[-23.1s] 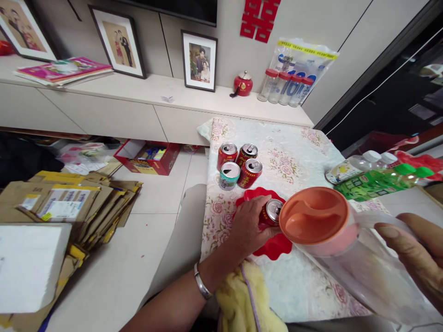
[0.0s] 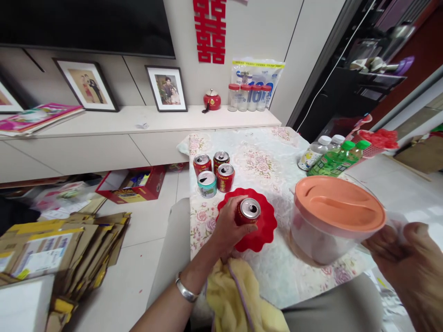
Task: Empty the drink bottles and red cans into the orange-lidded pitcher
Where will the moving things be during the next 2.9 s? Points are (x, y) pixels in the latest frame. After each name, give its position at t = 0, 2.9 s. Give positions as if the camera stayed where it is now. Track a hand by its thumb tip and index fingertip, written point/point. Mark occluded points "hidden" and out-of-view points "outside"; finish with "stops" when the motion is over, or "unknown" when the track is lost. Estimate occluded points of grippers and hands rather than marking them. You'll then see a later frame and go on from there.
clear pitcher with orange lid: (331, 224) (304, 218)
right hand: (401, 225)/(410, 249) (319, 197)/(336, 204)

